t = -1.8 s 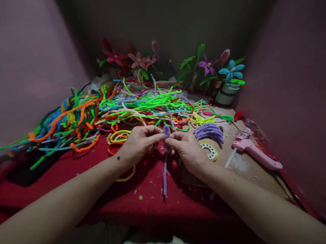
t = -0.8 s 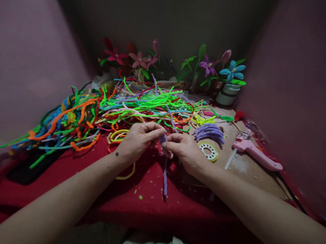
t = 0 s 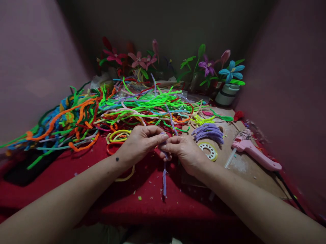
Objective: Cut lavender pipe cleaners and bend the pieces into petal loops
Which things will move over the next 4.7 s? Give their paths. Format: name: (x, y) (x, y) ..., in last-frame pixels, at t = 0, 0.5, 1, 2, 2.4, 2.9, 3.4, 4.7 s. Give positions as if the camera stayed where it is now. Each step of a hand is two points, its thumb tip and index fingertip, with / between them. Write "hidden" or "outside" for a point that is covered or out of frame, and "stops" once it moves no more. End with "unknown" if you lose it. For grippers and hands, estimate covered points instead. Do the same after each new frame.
lavender pipe cleaner petal: (164, 142) (167, 134) (173, 131) (171, 134) (176, 134) (174, 139) (175, 137) (174, 139)
left hand: (168, 136)/(167, 143) (165, 129)/(163, 137) (170, 139)/(167, 140) (170, 139)/(165, 142) (168, 139)/(165, 139) (164, 142)/(169, 143) (167, 138)/(163, 144) (166, 145)/(164, 145)
right hand: (160, 148)/(163, 155) (163, 141)/(166, 147) (168, 136)/(169, 134) (172, 130)/(172, 133) (168, 138)/(171, 142) (167, 139)/(173, 144) (168, 138)/(170, 143) (168, 141)/(169, 146)

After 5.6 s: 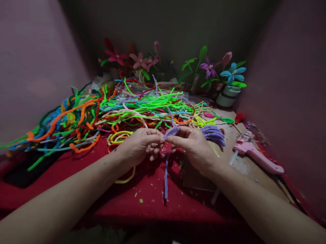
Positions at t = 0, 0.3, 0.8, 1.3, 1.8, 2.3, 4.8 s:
lavender pipe cleaner petal: (171, 132) (175, 133) (173, 136) (171, 130) (192, 119) (209, 119) hidden
long lavender pipe cleaner: (168, 157) (168, 157) (168, 157) (168, 157) (168, 157) (168, 157) (191, 152)
left hand: (166, 141)/(164, 143) (170, 141)/(166, 147) (170, 145)/(161, 151) (169, 141)/(161, 147) (189, 127)/(183, 131) (204, 125)/(202, 126) unknown
right hand: (168, 138)/(167, 139) (171, 134)/(169, 139) (172, 135)/(171, 145) (179, 126)/(176, 134) (156, 167)/(166, 171) (155, 164)/(165, 167) (180, 122)/(182, 129)

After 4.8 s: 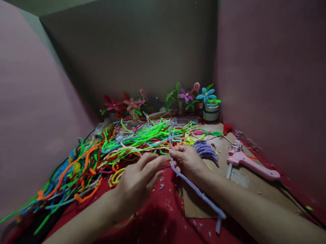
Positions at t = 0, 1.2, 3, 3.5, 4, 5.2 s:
long lavender pipe cleaner: (184, 178) (158, 159) (181, 175) (159, 166) (164, 154) (166, 164)
red and yellow handled scissors: (117, 178) hidden (136, 178) (124, 166) (113, 158) (126, 163)
right hand: (169, 152)/(172, 157) (181, 141)/(179, 139) (177, 143)/(176, 142) (171, 146)/(174, 150) (175, 140)/(176, 143) (161, 167)/(162, 167)

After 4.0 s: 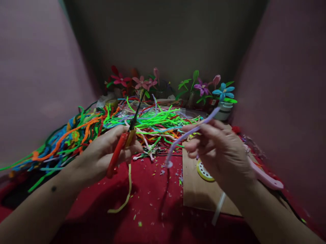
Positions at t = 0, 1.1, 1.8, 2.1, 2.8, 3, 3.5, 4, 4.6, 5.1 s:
long lavender pipe cleaner: (178, 140) (174, 151) (157, 157) (169, 141) (172, 136) (173, 136) (173, 135) (175, 136) (185, 129) (163, 138)
red and yellow handled scissors: (130, 131) (146, 138) (141, 137) (152, 146) (155, 153) (155, 153) (154, 153) (154, 152) (155, 155) (150, 189)
left hand: (138, 149)/(140, 144) (160, 157)/(159, 162) (161, 155)/(157, 150) (149, 160)/(148, 156) (141, 156)/(144, 161) (141, 156)/(145, 161) (139, 157)/(142, 161) (138, 158)/(142, 162) (142, 164)/(143, 163) (166, 160)/(168, 161)
right hand: (200, 127)/(201, 130) (173, 152)/(175, 153) (159, 169)/(160, 173) (170, 153)/(170, 153) (176, 152)/(175, 147) (176, 152)/(175, 149) (176, 154)/(178, 151) (177, 152)/(178, 148) (181, 145)/(182, 141) (164, 168)/(161, 172)

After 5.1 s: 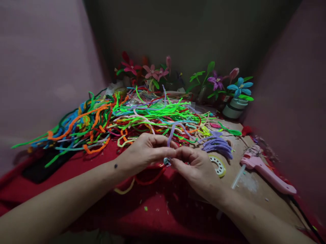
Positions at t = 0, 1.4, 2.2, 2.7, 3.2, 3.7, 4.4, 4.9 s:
long lavender pipe cleaner: (173, 129) (168, 168) (174, 161) (173, 158) (169, 159) (173, 154) (186, 151) (189, 153)
red and yellow handled scissors: (165, 163) (165, 163) (165, 163) (165, 163) (165, 163) (166, 161) (157, 134) (163, 148)
left hand: (176, 151)/(176, 153) (176, 160)/(169, 164) (176, 157)/(170, 169) (175, 154)/(170, 165) (169, 154)/(166, 160) (159, 161)/(156, 157) (158, 144)/(159, 136) (156, 150)/(169, 143)
right hand: (172, 159)/(169, 162) (196, 129)/(195, 131) (174, 151)/(174, 152) (175, 151)/(173, 151) (173, 151)/(174, 154) (177, 149)/(178, 149) (192, 147)/(193, 138) (192, 145)/(192, 136)

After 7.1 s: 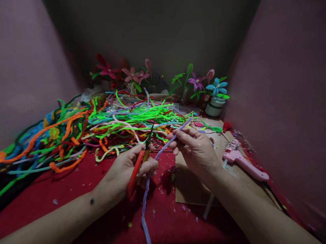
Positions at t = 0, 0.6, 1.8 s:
long lavender pipe cleaner: (153, 164) (163, 172) (173, 138)
red and yellow handled scissors: (148, 144) (149, 138) (156, 140)
left hand: (160, 159)/(156, 151) (162, 156)/(160, 160) (151, 156)/(155, 139)
right hand: (177, 132)/(176, 134) (164, 146)/(161, 144) (174, 138)/(176, 136)

